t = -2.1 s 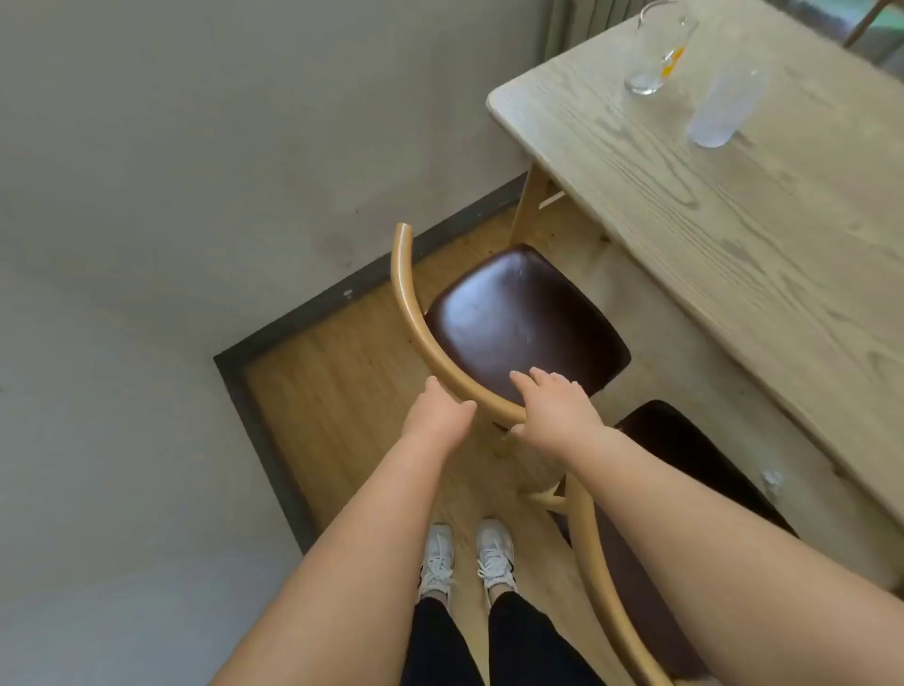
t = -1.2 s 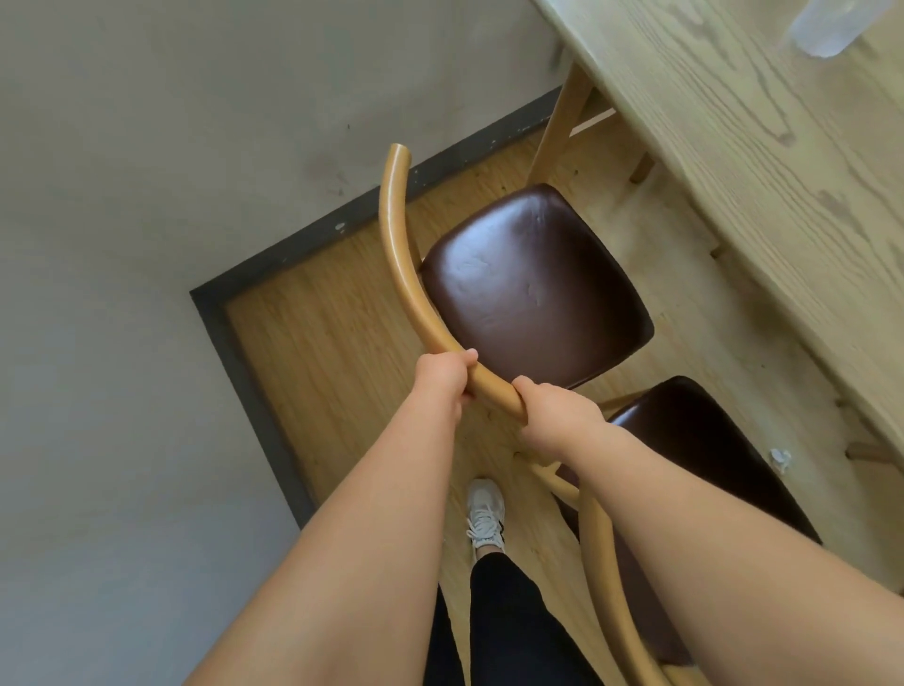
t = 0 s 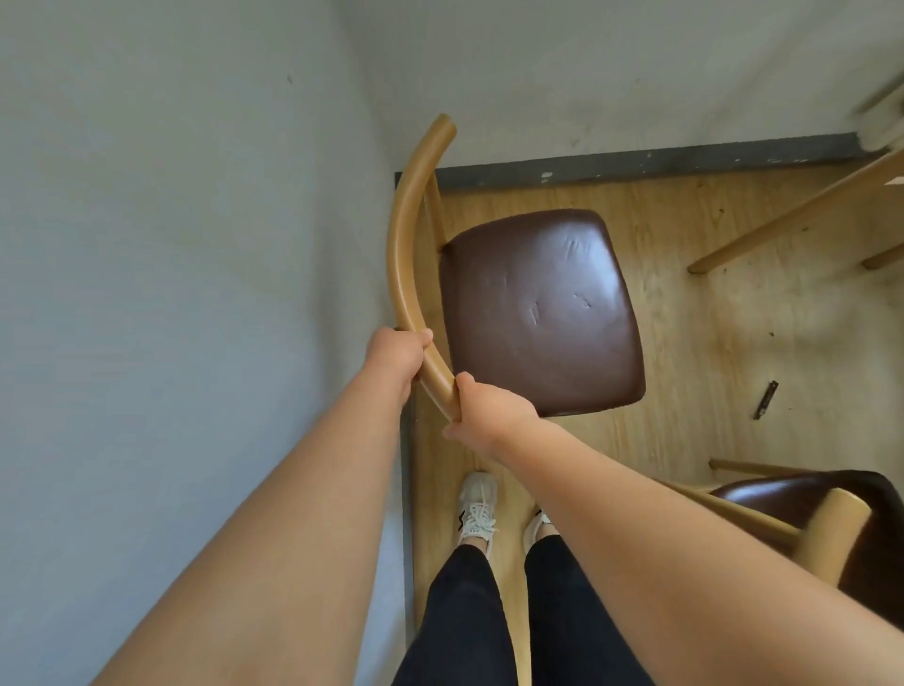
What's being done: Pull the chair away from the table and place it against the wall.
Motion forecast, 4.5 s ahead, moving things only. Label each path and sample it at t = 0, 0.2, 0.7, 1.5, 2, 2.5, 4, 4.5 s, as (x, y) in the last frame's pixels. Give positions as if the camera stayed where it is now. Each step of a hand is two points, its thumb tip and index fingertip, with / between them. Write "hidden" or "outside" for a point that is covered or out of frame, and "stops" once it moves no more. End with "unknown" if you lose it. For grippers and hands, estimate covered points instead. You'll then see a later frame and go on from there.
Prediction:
wooden chair with brown seat: (523, 311) (498, 320) (492, 321) (481, 298) stops
wooden chair with brown seat: (833, 537) (833, 537) (833, 537) (833, 537) (833, 537) (833, 537) (831, 629) (752, 660)
left hand: (428, 334)/(416, 339) (387, 340)/(379, 346) (372, 353)/(367, 352) (570, 359)/(545, 292) (841, 564)/(838, 473) outside outside outside
right hand: (444, 425)/(458, 394) (403, 434)/(419, 403) (422, 409)/(428, 387) (635, 402)/(647, 374) (884, 611)/outside outside outside outside

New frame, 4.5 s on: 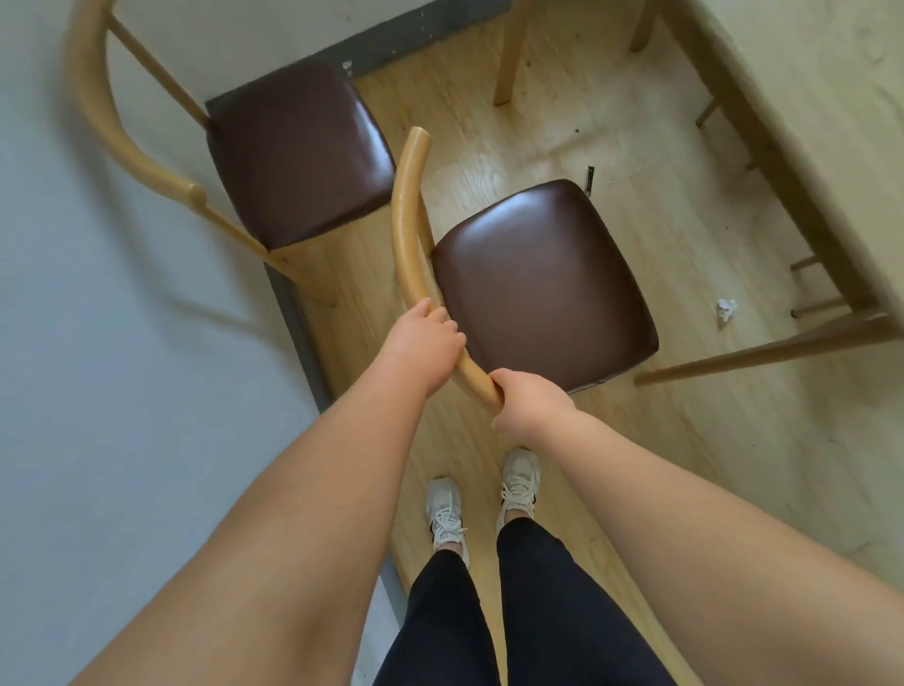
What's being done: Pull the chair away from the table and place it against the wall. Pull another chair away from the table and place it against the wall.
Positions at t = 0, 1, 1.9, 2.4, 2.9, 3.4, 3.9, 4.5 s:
wooden chair with brown seat: (525, 287) (339, 373) (376, 398) (376, 398) (376, 398) hidden hidden hidden
left hand: (445, 347)/(456, 333) (214, 457)/(235, 438) (340, 384)/(360, 369) (752, 345)/(744, 320) outside outside outside outside
right hand: (504, 414)/(494, 399) (280, 528)/(279, 506) (465, 425)/(467, 383) (896, 423)/outside outside outside outside outside

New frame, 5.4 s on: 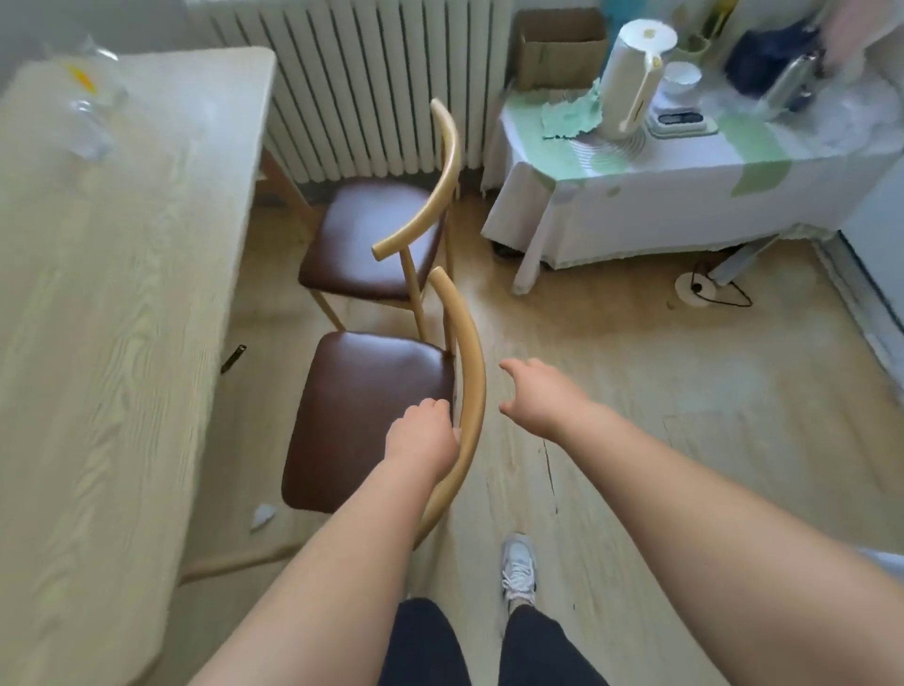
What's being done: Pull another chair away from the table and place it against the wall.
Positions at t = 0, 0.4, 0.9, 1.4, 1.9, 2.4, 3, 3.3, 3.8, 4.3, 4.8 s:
wooden chair with brown seat: (379, 413) (388, 407) (387, 410) (402, 446) (409, 540) (414, 575) (419, 571) (420, 619) outside outside outside
left hand: (457, 424)/(444, 411) (472, 443)/(459, 433) (476, 443)/(458, 408) (479, 510)/(471, 467) (441, 666)/(452, 634) outside outside outside outside outside outside
right hand: (501, 399)/(502, 358) (477, 387)/(489, 363) (468, 392)/(485, 376) (487, 451)/(509, 433) (487, 604)/(521, 578) (516, 604)/(536, 589) (510, 595)/(527, 590) (512, 628)/(529, 632) outside outside outside

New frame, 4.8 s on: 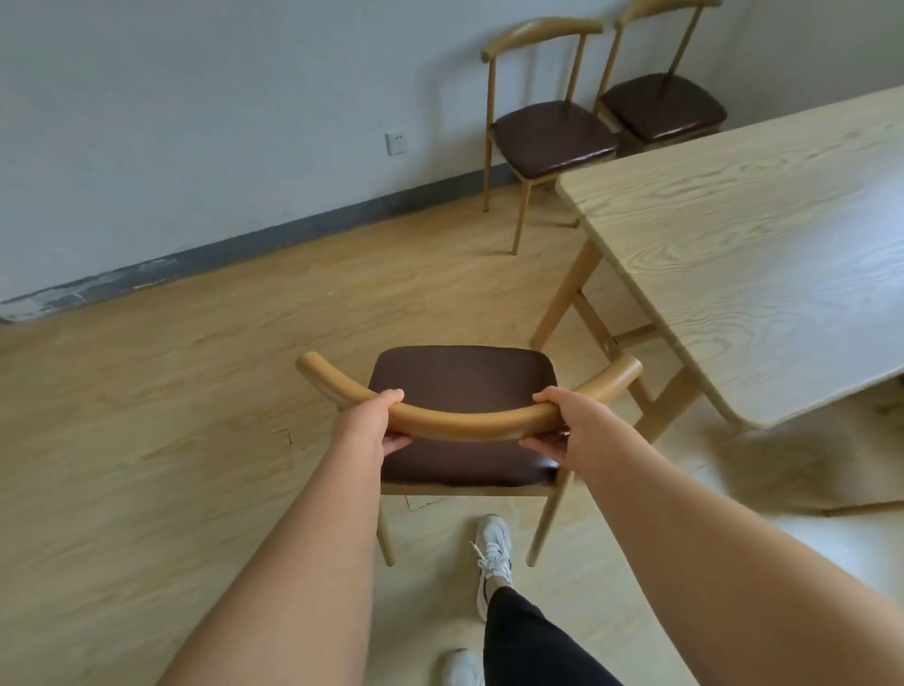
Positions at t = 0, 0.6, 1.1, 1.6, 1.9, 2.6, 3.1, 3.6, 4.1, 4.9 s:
wooden chair with brown seat: (463, 407) (433, 304) (420, 240) (431, 198) (439, 195) (439, 209) (426, 219) (425, 221) (425, 224) (415, 227)
left hand: (406, 394)/(378, 406) (376, 238)/(356, 261) (356, 142)/(341, 166) (379, 90)/(365, 111) (388, 88)/(374, 107) (365, 121)/(359, 127) (343, 153)/(342, 164) (342, 162)/(344, 172) (328, 143)/(335, 151) (310, 151)/(313, 162)
right hand: (522, 400)/(541, 413) (466, 230)/(482, 245) (430, 145)/(444, 164) (444, 102)/(455, 121) (443, 101)/(454, 118) (402, 140)/(406, 159) (413, 162)/(419, 179) (416, 173)/(424, 187) (364, 179)/(369, 191) (302, 159)/(310, 167)

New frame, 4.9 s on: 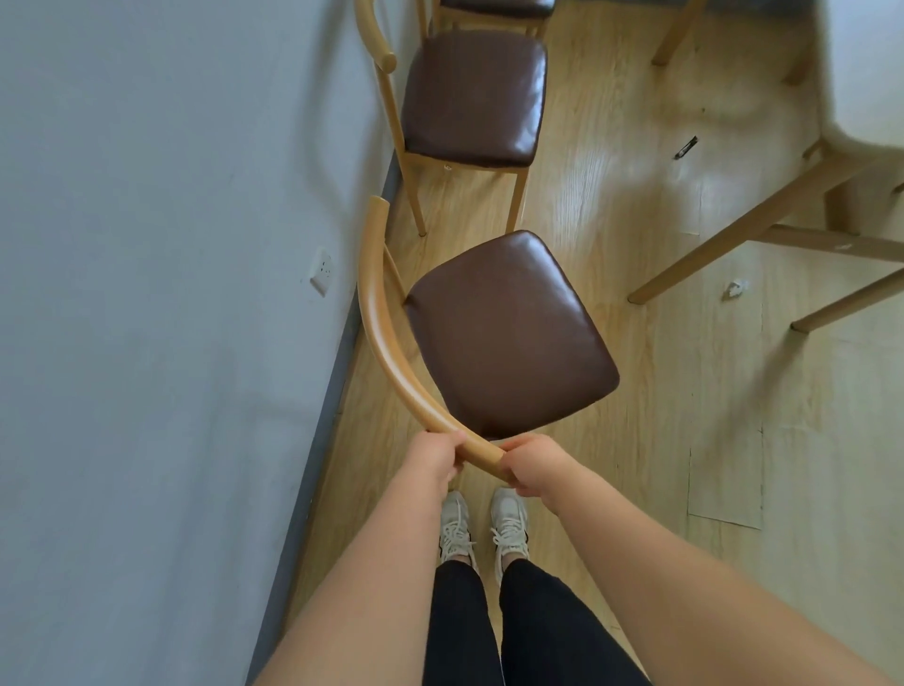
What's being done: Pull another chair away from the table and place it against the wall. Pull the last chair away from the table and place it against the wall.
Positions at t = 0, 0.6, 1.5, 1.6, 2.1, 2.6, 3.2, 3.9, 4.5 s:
wooden chair with brown seat: (494, 337) (465, 324) (419, 318) (419, 319) (417, 293) (417, 293) (417, 293) hidden hidden
left hand: (462, 438)/(451, 438) (369, 388)/(365, 392) (257, 345)/(268, 341) (258, 350)/(268, 346) (295, 330)/(295, 332) (544, 328)/(526, 324) outside outside outside
right hand: (509, 467)/(497, 454) (391, 439)/(391, 405) (271, 379)/(279, 356) (277, 381)/(289, 358) (356, 350)/(369, 331) (618, 375)/(622, 358) outside outside outside

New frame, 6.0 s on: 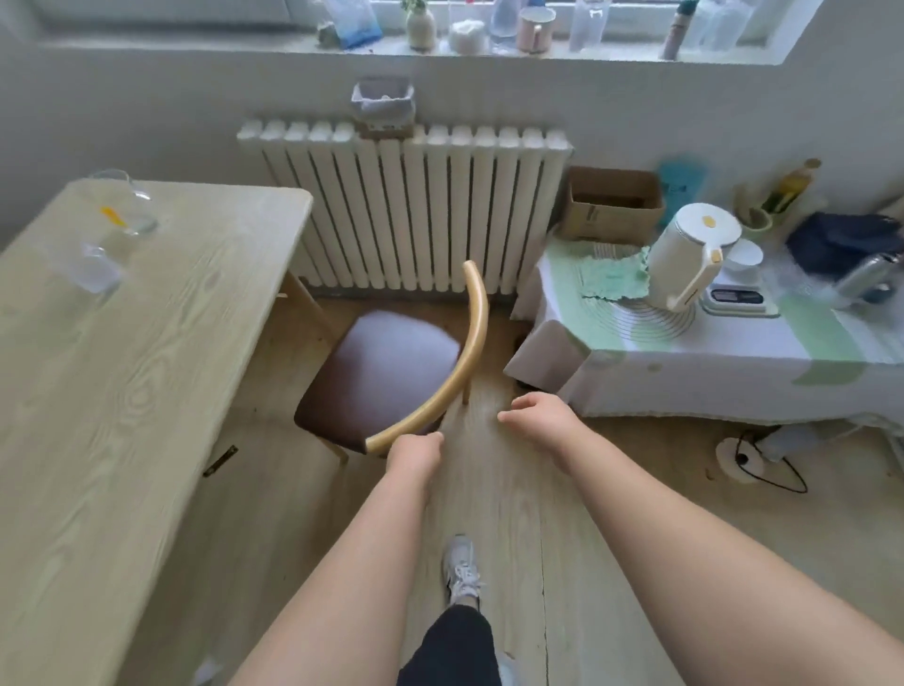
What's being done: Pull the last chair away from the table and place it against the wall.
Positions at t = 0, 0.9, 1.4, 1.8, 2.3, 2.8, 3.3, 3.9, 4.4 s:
wooden chair with brown seat: (388, 379) (403, 347) (398, 352) (399, 359) (392, 396) (368, 511) outside outside outside
left hand: (438, 436)/(436, 449) (434, 392)/(440, 408) (432, 394)/(435, 409) (427, 404)/(430, 422) (384, 432)/(384, 452) (350, 561)/(351, 584) outside outside outside
right hand: (500, 414)/(511, 403) (473, 327)/(482, 326) (455, 344)/(468, 345) (461, 362)/(468, 363) (436, 391)/(447, 393) (412, 498)/(429, 494) outside/(424, 649) outside outside

